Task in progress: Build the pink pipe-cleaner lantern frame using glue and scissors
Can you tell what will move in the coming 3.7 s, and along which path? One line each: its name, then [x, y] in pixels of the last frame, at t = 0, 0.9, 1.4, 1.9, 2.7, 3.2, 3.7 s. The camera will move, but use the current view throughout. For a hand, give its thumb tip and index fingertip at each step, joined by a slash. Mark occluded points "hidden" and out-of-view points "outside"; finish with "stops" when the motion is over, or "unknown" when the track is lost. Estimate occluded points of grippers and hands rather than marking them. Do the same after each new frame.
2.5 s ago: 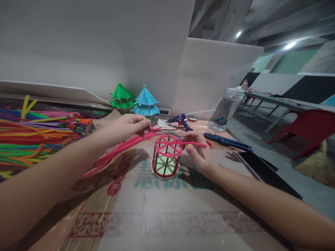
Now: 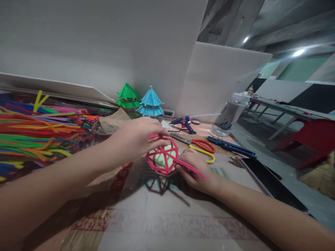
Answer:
pink pipe-cleaner lantern frame: [163, 156] [165, 154] [169, 151] [170, 149] [170, 149] [170, 149] [171, 143]
blue hot glue gun: [184, 123] [184, 123] [184, 123] [184, 123] [210, 121] [215, 126] [213, 129]
left hand: [169, 141]/[167, 139] [152, 109]/[144, 123] [152, 118]/[147, 123] [159, 127]/[161, 124] [176, 155]/[171, 123] [175, 154]/[174, 118] [175, 148]/[183, 117]
right hand: [177, 165]/[175, 168] [176, 156]/[175, 159] [185, 149]/[181, 148] [190, 129]/[190, 121] [199, 126]/[199, 129] [201, 133]/[199, 134] [198, 135]/[199, 135]

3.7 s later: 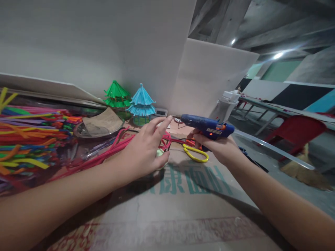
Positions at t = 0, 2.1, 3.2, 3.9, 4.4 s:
pink pipe-cleaner lantern frame: [163, 146] [147, 162] stops
blue hot glue gun: [207, 128] hidden [199, 152] [198, 151] [201, 157]
left hand: [168, 149]/[176, 116] [165, 145]/[163, 148] [165, 139]/[160, 141] stops

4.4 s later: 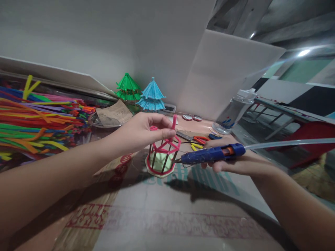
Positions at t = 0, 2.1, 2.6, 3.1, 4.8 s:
pink pipe-cleaner lantern frame: [163, 153] [172, 146] stops
blue hot glue gun: [214, 154] [190, 117] stops
right hand: [212, 174]/[205, 166] [202, 157]/[205, 161] [200, 154]/[201, 159] [197, 152]/[196, 160] [193, 151]/[198, 161]

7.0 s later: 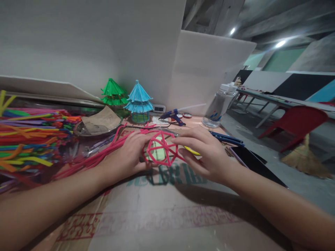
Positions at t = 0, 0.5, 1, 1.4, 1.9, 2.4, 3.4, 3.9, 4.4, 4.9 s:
left hand: [157, 165]/[160, 138] [161, 163]/[160, 140] [160, 159]/[157, 139] [160, 165]/[162, 137] [149, 139]/[152, 143] [156, 148]/[158, 157] [144, 136]/[151, 137] [154, 156]/[159, 133] [152, 154]/[158, 136] [152, 152]/[158, 138]
right hand: [181, 150]/[170, 147] [184, 137]/[176, 136] [170, 149]/[167, 145] [167, 156]/[165, 147] [172, 151]/[166, 140] [168, 158]/[163, 145] [170, 152]/[165, 140] [168, 153]/[167, 146] [171, 150]/[166, 138] [173, 149]/[166, 137]

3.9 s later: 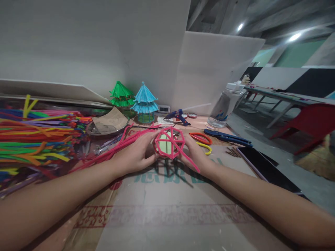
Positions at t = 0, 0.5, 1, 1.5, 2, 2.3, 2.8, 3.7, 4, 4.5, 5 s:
left hand: [159, 154]/[164, 132] [158, 153]/[163, 136] [158, 151]/[163, 137] [157, 152]/[161, 140] [157, 152]/[161, 140] [156, 150]/[159, 137] [156, 146]/[159, 139] [156, 149]/[160, 139] stops
right hand: [173, 152]/[172, 145] [175, 149]/[171, 138] [177, 148]/[171, 136] [176, 148]/[171, 136] [175, 149]/[171, 135] [178, 146]/[172, 134] [181, 144]/[175, 135] [186, 138]/[179, 137] [186, 140]/[178, 138] [185, 142]/[180, 135] [182, 145]/[178, 137]

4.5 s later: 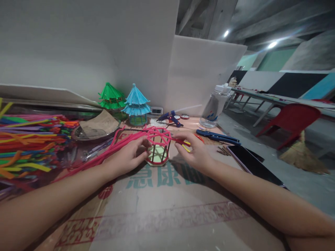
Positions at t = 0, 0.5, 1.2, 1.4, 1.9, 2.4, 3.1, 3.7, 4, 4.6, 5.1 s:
right hand: [177, 143]/[172, 137] [175, 147]/[170, 139] [175, 139]/[178, 140] [173, 139]/[177, 142] [171, 143]/[176, 142] [173, 141]/[178, 141] [176, 139]/[177, 138] [172, 148]/[167, 140] [173, 147]/[167, 141] [174, 139]/[178, 141] [175, 141]/[176, 143]

